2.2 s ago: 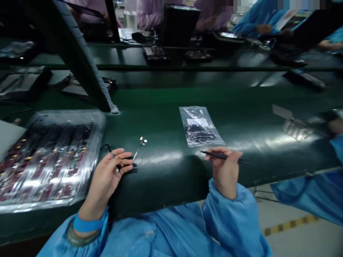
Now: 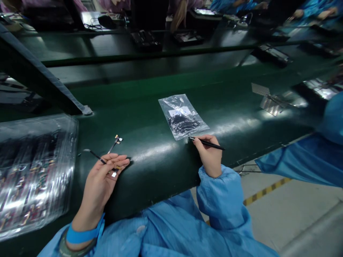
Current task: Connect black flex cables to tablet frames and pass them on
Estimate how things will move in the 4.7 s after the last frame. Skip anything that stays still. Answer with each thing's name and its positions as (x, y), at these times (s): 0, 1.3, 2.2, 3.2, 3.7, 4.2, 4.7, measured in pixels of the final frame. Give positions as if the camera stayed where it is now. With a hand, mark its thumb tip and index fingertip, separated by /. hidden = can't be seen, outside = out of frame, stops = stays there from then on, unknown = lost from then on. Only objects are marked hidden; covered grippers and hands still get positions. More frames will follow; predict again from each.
black tweezers: (207, 143) (189, 147) (142, 160) (141, 161) (126, 154) outside hidden
black flex cable: (101, 159) (124, 156) (111, 159) (111, 160) (92, 169) outside hidden
left hand: (117, 160)/(116, 156) (139, 162)/(141, 158) (134, 166)/(134, 161) (133, 167)/(133, 164) (109, 172)/(114, 170) outside outside
right hand: (196, 137)/(200, 138) (178, 144)/(180, 147) (141, 155)/(142, 154) (140, 156)/(140, 156) (123, 148)/(126, 145) outside unknown

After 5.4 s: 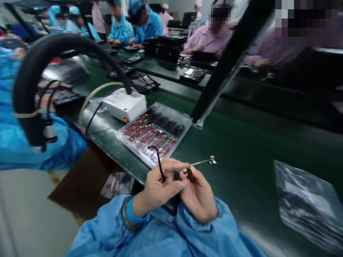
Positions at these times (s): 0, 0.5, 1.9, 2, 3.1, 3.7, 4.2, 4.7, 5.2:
black tweezers: (188, 172) (231, 183) (231, 184) (231, 184) (242, 185) (280, 209) (278, 215) (278, 218) (281, 218)
black flex cable: (160, 161) (205, 163) (204, 169) (203, 170) (207, 178) (211, 183) (226, 194) (238, 195) (240, 195)
left hand: (181, 180)/(181, 167) (227, 185)/(235, 183) (230, 187)/(238, 183) (230, 187)/(239, 183) (227, 183)/(233, 181) (227, 180)/(232, 178) stops
right hand: (188, 169)/(186, 165) (233, 179)/(226, 176) (232, 178)/(225, 176) (232, 178)/(224, 176) (246, 181)/(240, 180) (251, 192)/(267, 195) (245, 193)/(256, 193) (244, 199)/(255, 192) (246, 197)/(256, 193)

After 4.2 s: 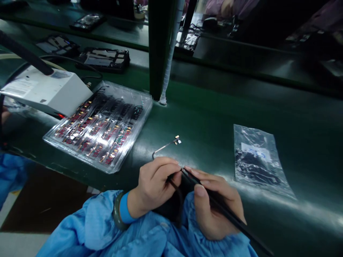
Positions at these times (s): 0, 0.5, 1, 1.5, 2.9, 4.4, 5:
black tweezers: (220, 204) (220, 206) (223, 204) (225, 205) (203, 171) (196, 171) (221, 209)
black flex cable: (176, 188) (189, 185) (190, 184) (189, 184) (188, 191) (186, 195) (179, 190)
right hand: (194, 183)/(201, 183) (195, 186)/(201, 182) (196, 183)/(203, 181) (197, 183)/(215, 174) (206, 167)/(202, 160) (199, 168)/(196, 163) (204, 197)/(212, 190)

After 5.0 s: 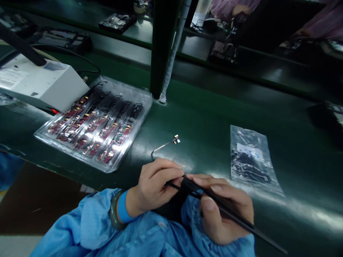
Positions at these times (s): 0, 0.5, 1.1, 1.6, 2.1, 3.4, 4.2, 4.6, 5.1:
black tweezers: (224, 208) (225, 213) (236, 206) (209, 175) (207, 173) (214, 210) (216, 207) stops
black flex cable: (181, 189) (178, 190) (185, 192) (187, 193) (185, 193) (176, 183) stops
right hand: (207, 196)/(215, 190) (202, 197)/(208, 195) (217, 191)/(224, 185) (202, 170)/(202, 164) (201, 170)/(200, 166) (195, 191)/(201, 189) (197, 189)/(204, 187) stops

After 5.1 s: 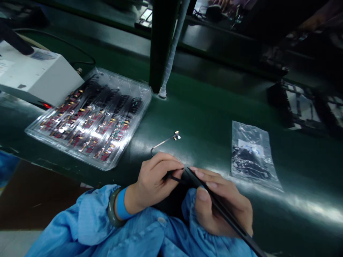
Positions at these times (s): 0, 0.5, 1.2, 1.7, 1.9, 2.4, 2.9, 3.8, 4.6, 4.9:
black tweezers: (219, 206) (218, 205) (218, 205) (216, 204) (216, 204) (222, 204) (225, 205) (221, 206) (229, 205) (224, 187)
black flex cable: (176, 179) (176, 179) (176, 179) (176, 179) (176, 179) (180, 180) (182, 182) (183, 186) (186, 189) (185, 191)
right hand: (199, 186)/(205, 185) (198, 186)/(205, 184) (199, 186)/(205, 185) (196, 185)/(202, 185) (195, 185)/(201, 184) (198, 186)/(209, 181) (198, 185)/(210, 181) (196, 190)/(211, 186) (208, 190)/(218, 185) (213, 179)/(219, 174)

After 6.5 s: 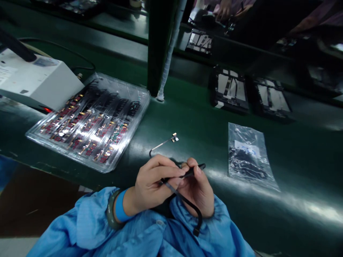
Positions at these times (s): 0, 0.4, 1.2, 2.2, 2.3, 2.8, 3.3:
black tweezers: (193, 171) (193, 170) (192, 170) (188, 171) (188, 170) stops
black flex cable: (182, 197) (181, 197) (182, 196) (184, 198) (184, 198) (185, 191) (186, 188)
right hand: (194, 168)/(192, 165) (195, 167)/(192, 165) (193, 167)/(190, 164) (190, 165)/(186, 163) (190, 165)/(186, 162) stops

